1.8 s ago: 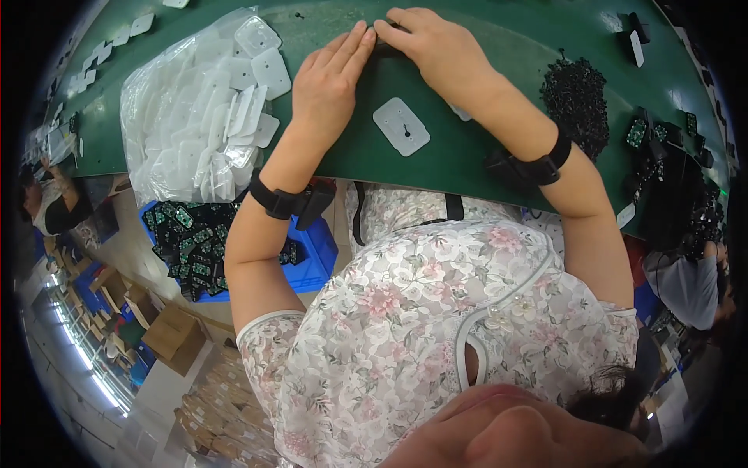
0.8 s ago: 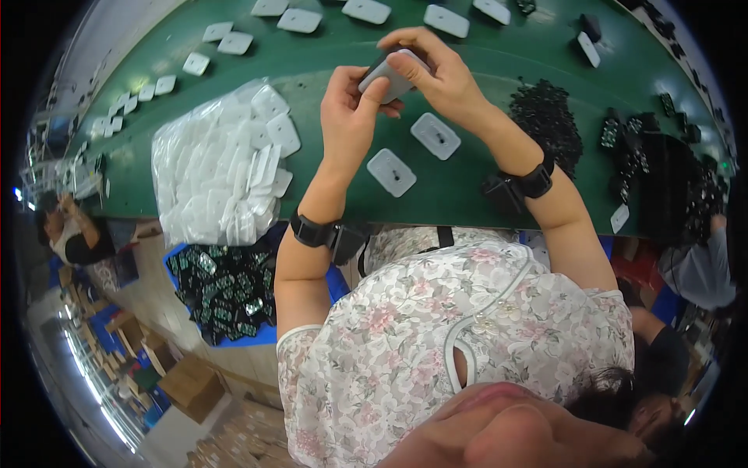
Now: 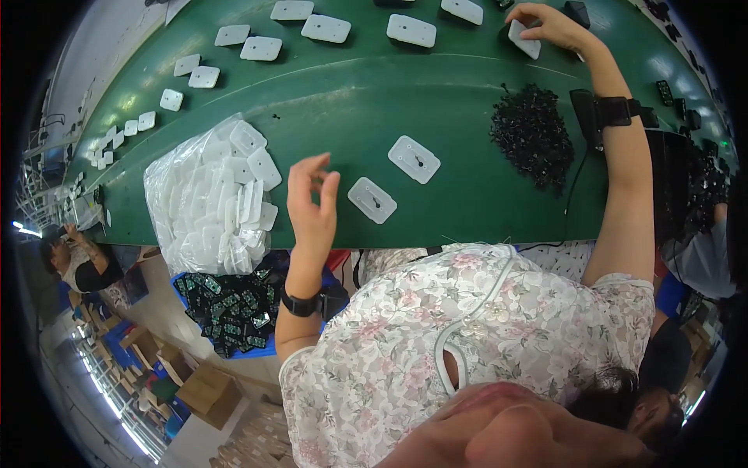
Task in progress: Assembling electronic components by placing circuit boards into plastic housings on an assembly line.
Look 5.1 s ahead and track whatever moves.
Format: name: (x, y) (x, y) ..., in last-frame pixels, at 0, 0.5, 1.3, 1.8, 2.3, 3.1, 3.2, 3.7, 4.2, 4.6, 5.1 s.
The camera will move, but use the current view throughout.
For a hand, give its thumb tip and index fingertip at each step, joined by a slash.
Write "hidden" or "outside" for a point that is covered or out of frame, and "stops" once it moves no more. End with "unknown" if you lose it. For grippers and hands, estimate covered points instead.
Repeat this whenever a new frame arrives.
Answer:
white plastic cover: (525, 39) (485, 29) stops
white plastic cover: (372, 200) (372, 201) (344, 161) (329, 145) (358, 105) (424, 28) outside outside (475, 3) stops
white plastic cover: (414, 159) (414, 159) (414, 159) (414, 159) (414, 159) (414, 159) (414, 159) (427, 169) (411, 160) (379, 143) (369, 146)
black plastic housing: hidden (521, 2) (408, 80) (361, 105) (360, 124) (411, 19) (429, 14) (496, 2) (469, 1) stops
black plastic housing: hidden hidden hidden hidden hidden hidden hidden hidden outside (421, 96) (389, 128)
left hand: (333, 173)/(324, 155) (395, 207)/(356, 160) (363, 159)/(354, 125) (342, 143)/(326, 113) (338, 158)/(346, 124) (417, 109)/(393, 72) (428, 140)/(412, 94) (424, 190)/(435, 145) (394, 166)/(387, 124) (379, 162)/(370, 126) (361, 157)/(354, 123)
right hand: (522, 36)/(513, 21) outside (432, 82)/(434, 70) (395, 99)/(370, 81) (388, 116)/(353, 114) (436, 30)/(424, 2) outside outside outside (421, 104)/(431, 75) (412, 129)/(388, 110)

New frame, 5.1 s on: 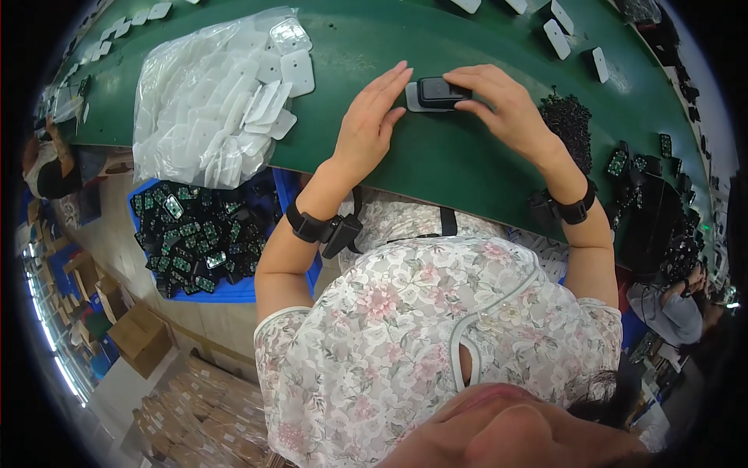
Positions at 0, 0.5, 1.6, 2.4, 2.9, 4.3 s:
white plastic cover: (421, 101) hidden (621, 96) hidden hidden hidden
black plastic housing: (442, 92) (434, 100) (611, 95) hidden hidden hidden
left hand: (399, 111)/(412, 72) (398, 122)/(423, 94) (445, 122)/(457, 99) (491, 190)/(505, 184) (469, 248)/(479, 238) (478, 232)/(491, 225)
right hand: (464, 103)/(451, 74) (454, 113)/(437, 86) (621, 92)/(620, 85) (578, 270)/(577, 266) (473, 195)/(486, 193) (553, 263)/(558, 251)

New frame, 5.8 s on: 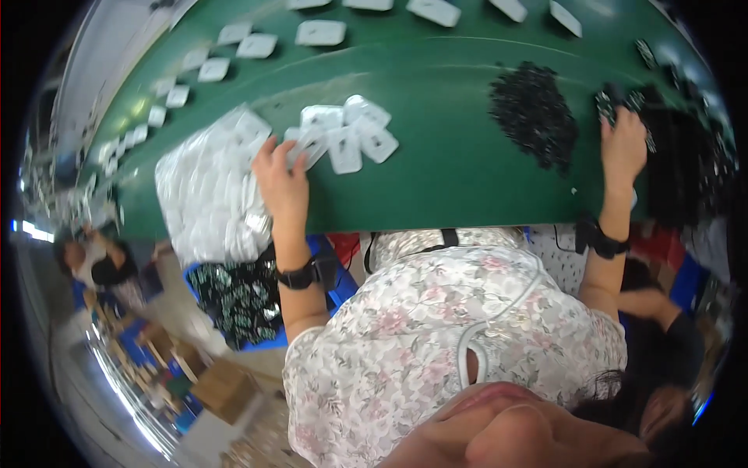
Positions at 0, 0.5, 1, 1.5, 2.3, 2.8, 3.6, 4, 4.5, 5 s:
white plastic cover: (309, 146) (328, 130) (405, 89) (390, 92) hidden hidden hidden (433, 47) (578, 3) (598, 26)
black plastic housing: (610, 103) (566, 84) (436, 108) (402, 83) (383, 92) (400, 83) (410, 83) (411, 41) (544, 23) (589, 26)
left hand: (301, 156)/(292, 143) (333, 128)/(324, 118) (402, 86)/(396, 67) (376, 88)/(383, 58) (368, 106)/(395, 74) (360, 94)/(400, 61) (404, 93)/(406, 64) (430, 63)/(424, 59) (437, 124)/(441, 95) (385, 156)/(376, 122)
right hand: (607, 117)/(618, 110) (575, 88)/(579, 66) (457, 116)/(461, 87) (432, 82)/(427, 54) (420, 99)/(403, 74) (419, 88)/(409, 64) (428, 79)/(418, 54) (451, 51)/(444, 26) (584, 6)/outside (602, 24)/(597, 16)

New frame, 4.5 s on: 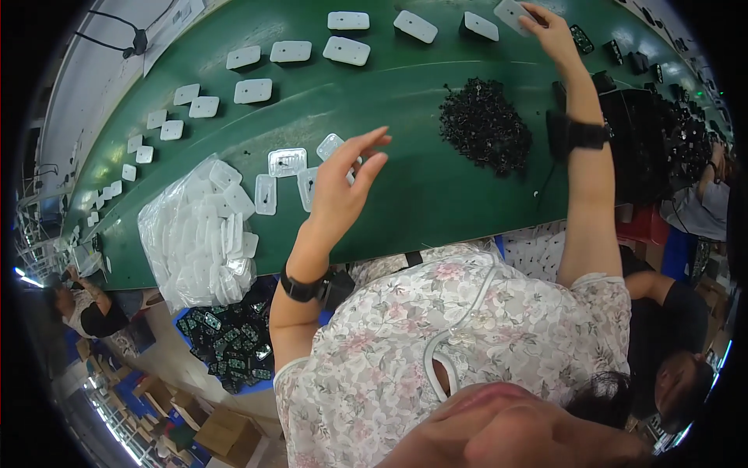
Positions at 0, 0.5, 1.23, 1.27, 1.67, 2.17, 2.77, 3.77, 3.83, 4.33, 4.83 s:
white plastic cover: (514, 15) (541, 33) (523, 32) (522, 32) (503, 32) stops
black plastic housing: (482, 40) (533, 35) (517, 35) (516, 35) (500, 35) stops
white plastic cover: (331, 147) (331, 147) (331, 147) (331, 147) (331, 147) (349, 150) (394, 114) hidden hidden (389, 105) (556, 45)
black plastic housing: hidden hidden (560, 79) (561, 71) (431, 165) (437, 171) (451, 80) (400, 127) (399, 128) (390, 92) (462, 64)
left hand: (383, 157)/(384, 130) (343, 192)/(330, 161) (360, 209)/(351, 176) (359, 207)/(347, 174) (352, 203)/(367, 173) (347, 187)/(375, 162) (383, 121)/(392, 89) (355, 153)/(376, 119) (356, 154)/(375, 121) (387, 120)/(372, 102) (404, 139)/(399, 111)
right hand: (523, 17)/(520, 9) (545, 30)/(541, 23) (549, 84)/(558, 66) (550, 77)/(559, 60) (433, 176)/(420, 147) (445, 184)/(424, 158) (448, 96)/(444, 65) (408, 130)/(384, 111) (408, 132)/(384, 112) (398, 103)/(395, 71) (561, 46)/(552, 31)

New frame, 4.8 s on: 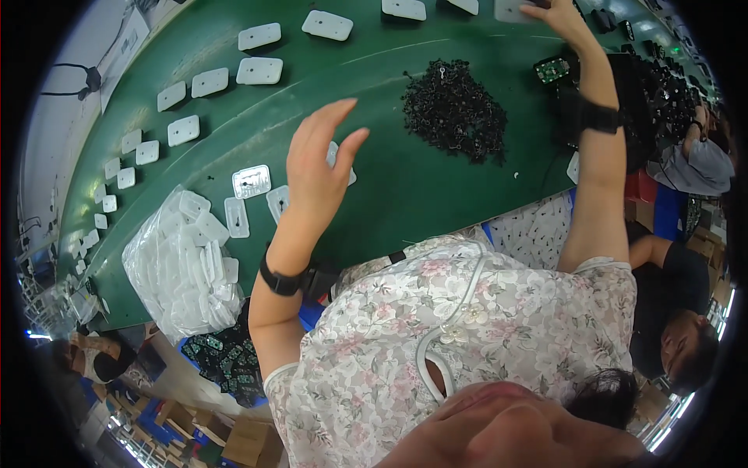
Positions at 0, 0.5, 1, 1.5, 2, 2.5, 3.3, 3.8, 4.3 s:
white plastic cover: (514, 9) (483, 12) stops
black plastic housing: (413, 43) (473, 17) stops
white plastic cover: (342, 164) (342, 164) (342, 164) (319, 157) (331, 135) (344, 118) (375, 83) outside hidden
black plastic housing: hidden (550, 12) outside (352, 107) (352, 103) (329, 141) (355, 76) outside hidden
left hand: (364, 132)/(354, 104) (311, 188)/(307, 166) (346, 199)/(302, 178) (336, 164)/(308, 134) (327, 146)/(326, 114) (308, 166)/(321, 128) (352, 100)/(344, 80) (308, 168)/(302, 141) (272, 211)/(264, 189)
right hand: (520, 9)/outside outside outside (368, 128)/(356, 112) (365, 106)/(351, 82) (354, 127)/(329, 117) (382, 88)/(368, 49) outside (540, 10)/outside

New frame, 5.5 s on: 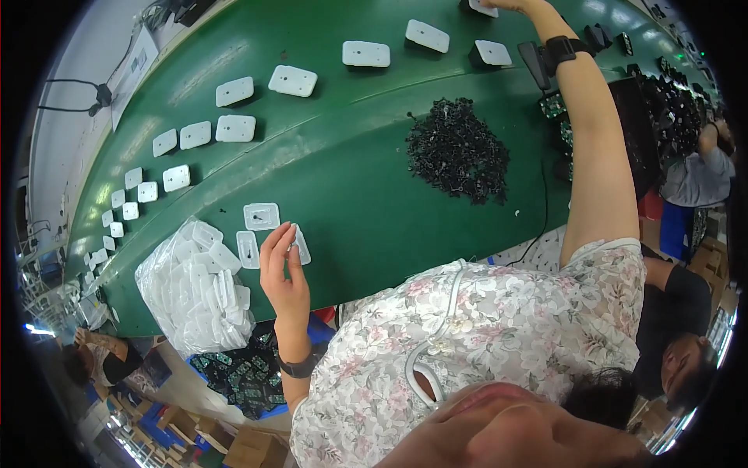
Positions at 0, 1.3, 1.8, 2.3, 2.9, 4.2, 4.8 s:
white plastic cover: (483, 6) (417, 29) (417, 29) (417, 29) (417, 29) hidden hidden
black plastic housing: (471, 9) (408, 38) (408, 38) (408, 38) (408, 38) hidden hidden
white plastic cover: (262, 216) (271, 173) (277, 194) (288, 167) hidden (413, 22) hidden
black plastic housing: hidden (339, 139) (346, 151) (313, 149) (291, 171) (402, 27) hidden
white plastic cover: (299, 245) (299, 245) (299, 245) (299, 245) (299, 245) (299, 245) (303, 223)
left hand: (291, 245)/(292, 227) (271, 177)/(259, 156) (262, 192)/(283, 167) (278, 176)/(271, 154) (275, 199)/(277, 167) (283, 249)/(265, 232) (311, 234)/(291, 212)
right hand: (486, 2)/outside (337, 151)/(327, 121) (364, 145)/(336, 139) (329, 152)/(310, 134) (306, 170)/(284, 159) (421, 16)/(417, 7) (527, 43)/(530, 42)

